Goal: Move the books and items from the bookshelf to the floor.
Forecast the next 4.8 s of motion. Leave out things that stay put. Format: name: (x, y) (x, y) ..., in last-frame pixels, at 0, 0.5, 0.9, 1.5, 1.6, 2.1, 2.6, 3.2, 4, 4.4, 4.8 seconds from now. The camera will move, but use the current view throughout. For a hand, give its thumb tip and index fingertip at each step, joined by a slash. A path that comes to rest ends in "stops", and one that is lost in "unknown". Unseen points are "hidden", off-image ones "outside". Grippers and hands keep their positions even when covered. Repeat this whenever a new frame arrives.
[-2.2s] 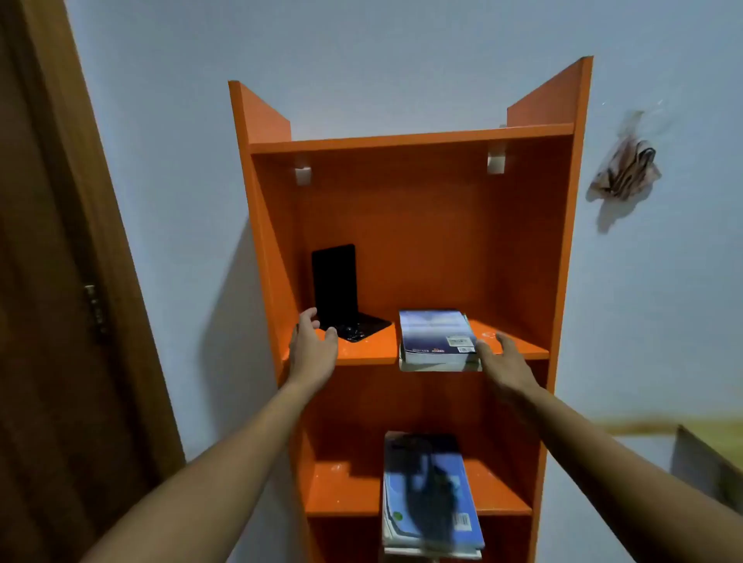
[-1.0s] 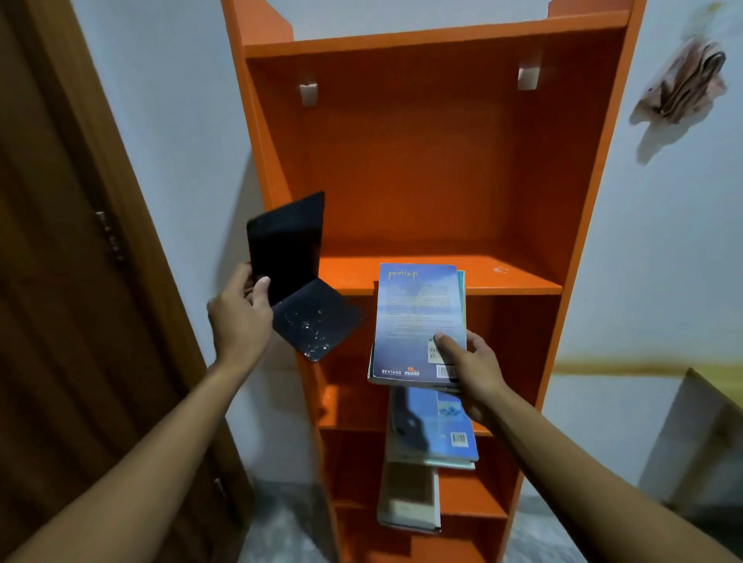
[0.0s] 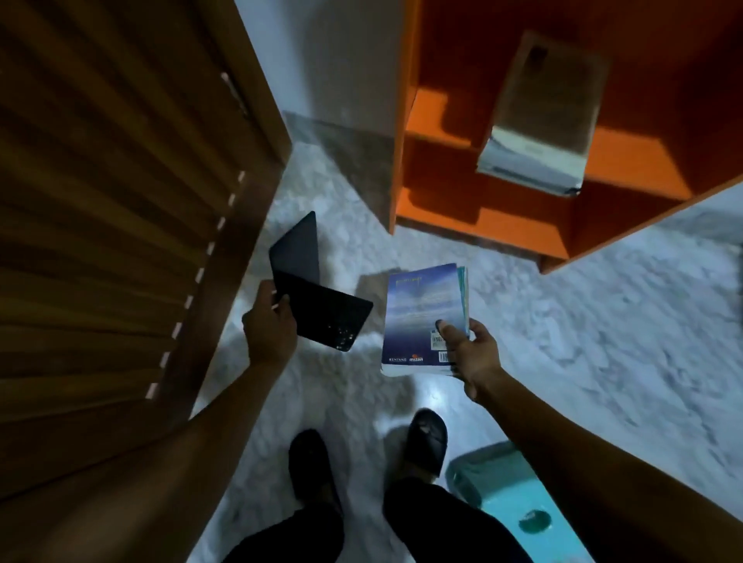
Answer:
black metal bookend: (311, 290) (349, 295) (349, 308) (346, 318) stops
book stack with purple cover: (424, 319) (411, 323) (407, 334) (388, 401) (388, 401) (388, 401) (388, 401) (388, 401) hidden hidden hidden
book stack with light blue cover: outside outside outside outside outside outside outside (559, 267) (440, 311) (411, 332) (409, 335)
book stack with beige cover: (543, 114) (543, 114) (543, 114) (543, 114) (543, 114) (547, 132) (530, 159) (462, 222) (400, 346) (377, 364) (377, 364)
left hand: (286, 301)/(282, 290) (330, 297)/(331, 295) (336, 297)/(330, 286) (420, 162)/(419, 138) (463, 131)/(454, 97) (526, 140)/(498, 125) (507, 165)/(502, 168) (452, 230)/(450, 216) (384, 339)/(386, 339) (363, 303)/(363, 313) (384, 288)/(383, 278)
right hand: (438, 322)/(447, 323) (420, 330)/(426, 330) (413, 348)/(416, 347) (577, 227)/(595, 217) (669, 183)/(694, 171) outside outside (589, 260)/(599, 249) (458, 316)/(460, 310) (419, 342)/(420, 345) (429, 325)/(449, 329)

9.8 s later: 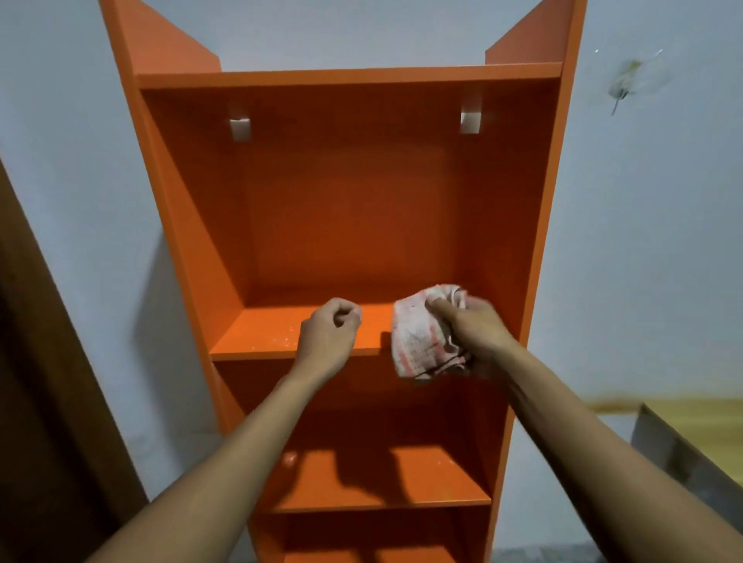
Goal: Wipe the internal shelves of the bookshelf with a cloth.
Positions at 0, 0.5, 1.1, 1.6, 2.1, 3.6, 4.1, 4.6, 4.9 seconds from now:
red and white striped cloth: (427, 332) (441, 300) (330, 347) (439, 296) (429, 285) (334, 294) (273, 336) (280, 272) (255, 303)
left hand: (355, 313)/(362, 316) (300, 336)/(293, 321) (284, 338)/(270, 317) (279, 340)/(267, 322) (278, 340)/(265, 320) (227, 368)/(199, 322) (206, 377)/(199, 322) (207, 373)/(195, 326) (205, 380)/(189, 332)
right hand: (431, 302)/(430, 314) (434, 294)/(441, 301) (338, 351)/(314, 334) (432, 295)/(435, 310) (410, 297)/(416, 302) (308, 298)/(312, 295) (256, 358)/(249, 328) (280, 272)/(270, 274) (251, 307)/(248, 306)

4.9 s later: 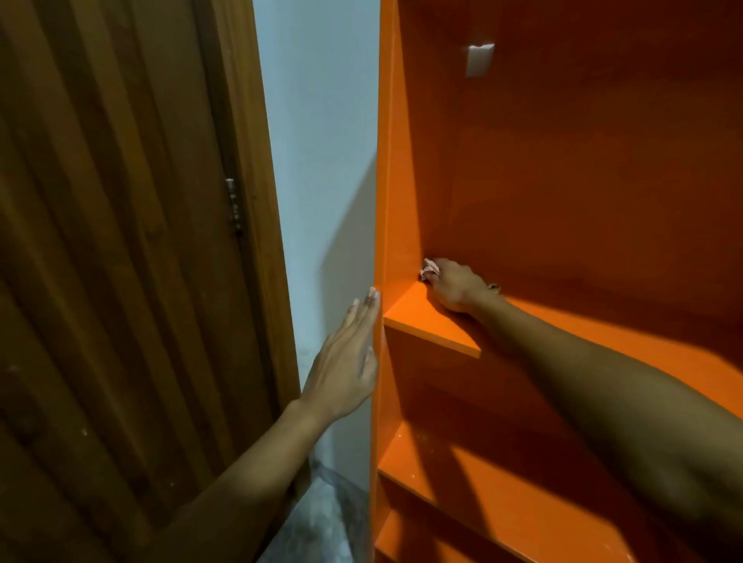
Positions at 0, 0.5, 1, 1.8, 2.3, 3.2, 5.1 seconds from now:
red and white striped cloth: (434, 272) (421, 316) (554, 359) (656, 521) (600, 540) (616, 533) (417, 470)
left hand: (374, 343)/(373, 291) (379, 409)/(374, 359) (406, 467)/(405, 409) (492, 561)/(497, 505) outside/(466, 513) (461, 512)/(441, 490) (376, 512)/(386, 485)
right hand: (431, 276)/(427, 274) (417, 362)/(403, 347) (557, 416)/(515, 387) outside/(644, 517) (587, 538)/(604, 517) (617, 555)/(629, 530) (417, 486)/(411, 467)

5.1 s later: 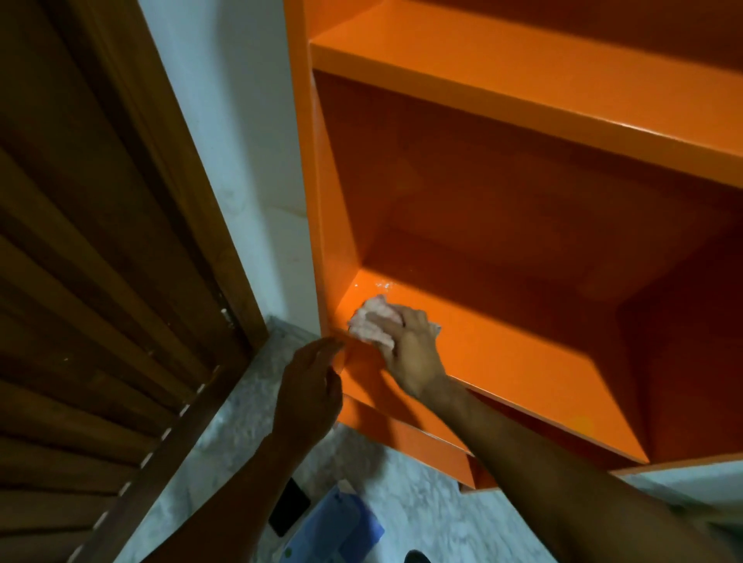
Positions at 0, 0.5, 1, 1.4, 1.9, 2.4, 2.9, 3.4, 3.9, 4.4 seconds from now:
red and white striped cloth: (378, 322) (426, 252) (368, 274) (360, 342) (464, 386) (568, 451) (500, 421) (431, 441) (508, 398) (422, 431)
right hand: (378, 338)/(371, 318) (425, 260)/(402, 248) (360, 277)/(362, 263) (359, 373)/(335, 363) (472, 417)/(447, 408) (575, 469)/(547, 454) (506, 435)/(506, 410) (444, 457)/(424, 437) (493, 408)/(491, 408) (430, 442)/(417, 425)

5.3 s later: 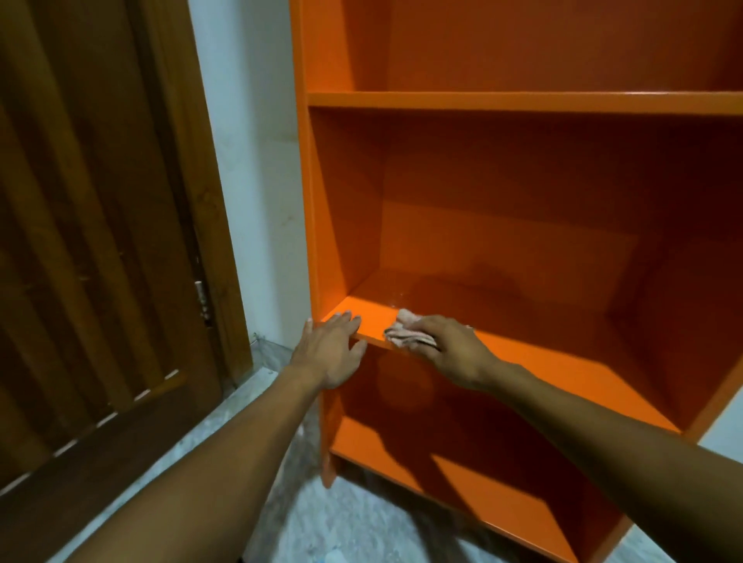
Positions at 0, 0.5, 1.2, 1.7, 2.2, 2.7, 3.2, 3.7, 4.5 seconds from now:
red and white striped cloth: (410, 331) (441, 277) (383, 303) (335, 325) (393, 345) (564, 402) (524, 476) (492, 495) (500, 452)
left hand: (367, 337)/(358, 310) (325, 323)/(321, 274) unknown
right hand: (411, 343)/(402, 332) (446, 287)/(430, 279) unknown

